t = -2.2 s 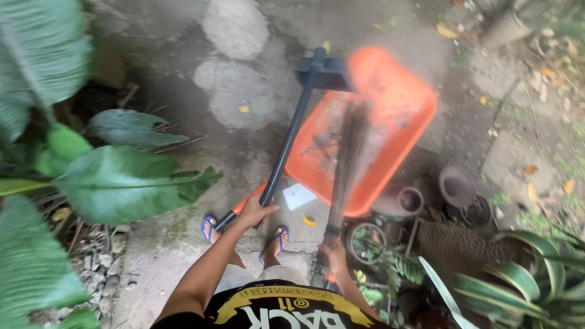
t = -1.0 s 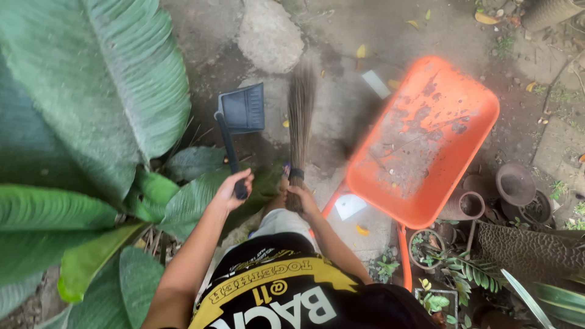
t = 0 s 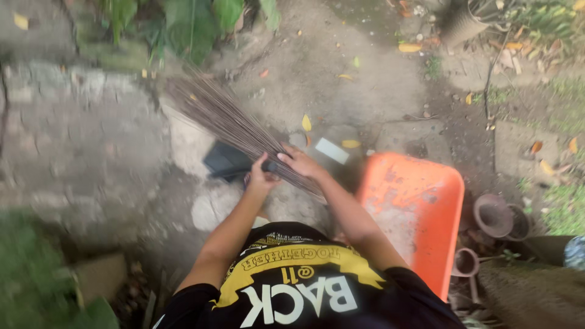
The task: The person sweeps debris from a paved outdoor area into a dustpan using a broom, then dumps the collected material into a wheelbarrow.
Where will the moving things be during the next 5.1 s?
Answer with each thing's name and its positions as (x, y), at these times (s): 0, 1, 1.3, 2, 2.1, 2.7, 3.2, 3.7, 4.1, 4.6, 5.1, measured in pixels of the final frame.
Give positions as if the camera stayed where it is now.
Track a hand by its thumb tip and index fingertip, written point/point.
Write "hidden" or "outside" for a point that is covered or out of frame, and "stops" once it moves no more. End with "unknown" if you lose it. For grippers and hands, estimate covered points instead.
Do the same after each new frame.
brown stick broom: (242, 133) (381, 29) outside outside outside outside outside outside outside outside (476, 19)
dark long-handled dustpan: (233, 161) (362, 28) (382, 9) outside outside outside outside outside outside outside (488, 13)
leafy green branch: hidden outside outside outside outside outside outside outside outside outside (369, 104)
left hand: (265, 154)/(271, 161) (380, 34)/(380, 46) (394, 9)/(395, 22) outside outside outside outside outside outside outside (478, 12)/(466, 9)
right hand: (277, 160)/(279, 145) (419, 45)/(419, 55) (422, 1)/outside outside outside outside outside outside outside outside outside

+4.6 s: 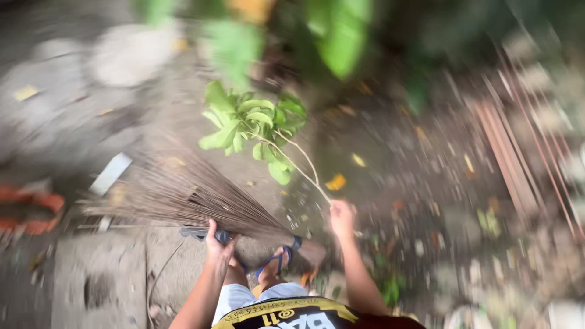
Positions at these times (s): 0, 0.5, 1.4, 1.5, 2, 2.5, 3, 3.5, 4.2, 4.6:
brown stick broom: (210, 203) (88, 277) outside outside outside (113, 217) (232, 216) (211, 145) (115, 30) outside
dark long-handled dustpan: (201, 233) (104, 305) outside outside (14, 276) (64, 238) (119, 172) (78, 132) (0, 65) outside
leafy green branch: (258, 128) (27, 135) outside outside outside stops
left hand: (206, 215)/(222, 214) (100, 280)/(123, 268) outside/(3, 274) outside/(8, 267) outside/(21, 252) (81, 234)/(107, 241) (126, 203)/(125, 214) (98, 170)/(100, 169) outside outside
right hand: (333, 207)/(333, 201) (169, 181)/(164, 174) outside outside (102, 231)/(108, 224) (177, 277)/(185, 255) (218, 254)/(225, 258) (203, 150)/(200, 158) (113, 26)/(105, 29) outside

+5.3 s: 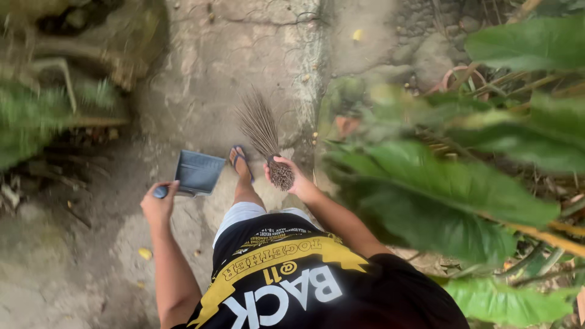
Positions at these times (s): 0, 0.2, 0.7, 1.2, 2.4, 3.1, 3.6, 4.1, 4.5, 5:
brown stick broom: (266, 142) (279, 102) (348, 31) (340, 32) (310, 44) (284, 58) (323, 89) (323, 96) (310, 83) (324, 58)
dark long-handled dustpan: (195, 175) (210, 118) (277, 14) (293, 12) (287, 13) (279, 16) (279, 32) (280, 33) (277, 31) (273, 28)
bunch of small round fruits: hidden hidden hidden hidden (292, 8) (275, 14) (276, 32) (276, 36) (272, 33) (270, 30)
left hand: (175, 182)/(167, 184) (202, 124)/(193, 123) (268, 35)/(263, 28) (288, 37)/(288, 27) (275, 33)/(272, 27) (259, 33)/(257, 26) (258, 43)/(261, 37) stops
right hand: (276, 158)/(268, 164) (276, 112)/(270, 119) (335, 49)/(338, 53) (327, 42)/(331, 52) (334, 73)/(334, 71) (292, 86)/(298, 88) (313, 87)/(310, 89) (310, 111)/(318, 117) (302, 96)/(311, 103) (307, 78)/(320, 82)

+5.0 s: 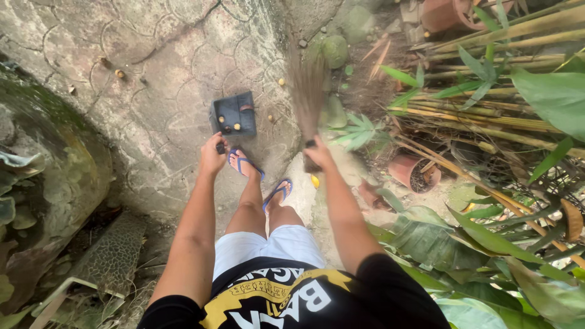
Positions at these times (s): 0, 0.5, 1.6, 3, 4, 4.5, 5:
brown stick broom: (307, 105) (290, 150) (254, 124) (142, 131) (152, 106) (162, 75) (122, 52)
dark long-handled dustpan: (231, 117) (230, 117) (200, 123) (94, 138) (110, 133) (142, 123) (148, 136)
bunch of small round fruits: (229, 123) (230, 123) (203, 129) hidden (110, 137) (152, 122) (156, 134)
left hand: (226, 148)/(224, 143) (220, 148)/(217, 143) (208, 166)/(201, 163) (129, 168)/(121, 173) (148, 171)/(141, 177) (181, 158)/(174, 161) (188, 184)/(182, 189)
right hand: (304, 152)/(316, 135) (319, 196)/(319, 177) (269, 158)/(271, 149) (203, 138)/(189, 122) (227, 106)/(204, 89) (220, 101)/(210, 87) (200, 67)/(184, 40)

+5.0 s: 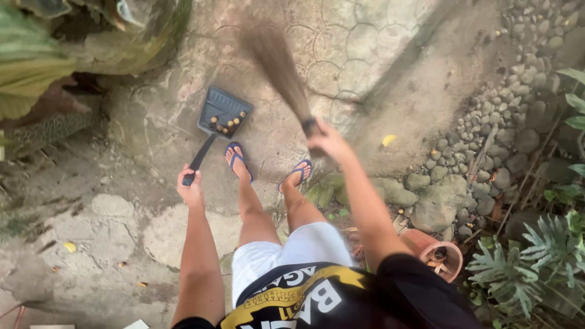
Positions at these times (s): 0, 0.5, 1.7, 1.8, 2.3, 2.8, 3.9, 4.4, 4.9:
brown stick broom: (285, 82) (214, 122) (438, 171) (424, 166) (417, 174) (380, 151) (291, 211) outside outside
dark long-handled dustpan: (222, 117) (185, 141) (365, 106) (374, 109) (379, 113) (376, 112) (239, 196) (140, 321) outside
yellow leaf: (388, 140) (388, 140) (388, 140) (390, 140) (328, 101) (329, 100) (244, 142) (172, 218) (106, 294)
bunch of small round fruits: (228, 122) (190, 150) (359, 108) (368, 113) (375, 120) (374, 119) (252, 199) (147, 314) outside
left hand: (199, 170)/(192, 168) (174, 184)/(166, 186) (320, 130)/(321, 125) (332, 130)/(334, 125) (348, 126)/(350, 121) (349, 131)/(347, 125) (249, 262)/(250, 255) outside outside
right hand: (309, 143)/(316, 118) (248, 170)/(244, 143) (408, 183)/(411, 184) (398, 182)/(400, 181) (401, 230)/(411, 217) (360, 189)/(364, 180) (359, 280)/(350, 237) outside/(197, 309) outside

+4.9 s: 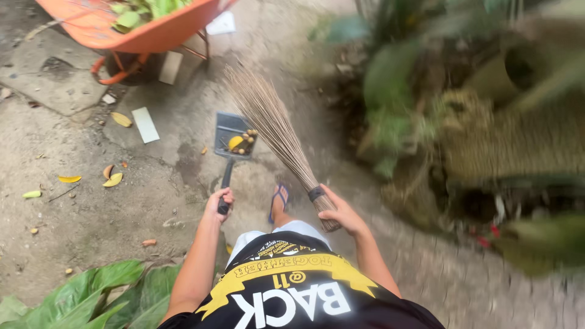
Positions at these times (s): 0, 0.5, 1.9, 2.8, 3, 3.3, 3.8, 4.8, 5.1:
brown stick broom: (282, 142) (245, 71) (192, 13) (325, 244) (338, 291) outside outside outside outside
dark long-handled dustpan: (234, 141) (152, 34) outside (317, 180) (342, 221) (399, 274) (448, 300) outside outside
yellow leaf: (235, 143) (153, 36) hidden hidden hidden hidden hidden hidden hidden
bunch of small round fruits: (248, 139) (167, 26) hidden hidden hidden hidden hidden hidden hidden
left hand: (229, 184)/(229, 187) (176, 97)/(177, 100) (157, 84)/(135, 66) (286, 182)/(289, 175) (331, 205)/(330, 209) (376, 245)/(389, 246) (464, 297)/(467, 288) outside outside
right hand: (321, 214)/(322, 185) (284, 126)/(286, 103) (213, 65)/(216, 60) (330, 254)/(322, 240) (341, 303)/(334, 289) outside/(348, 323) outside outside outside

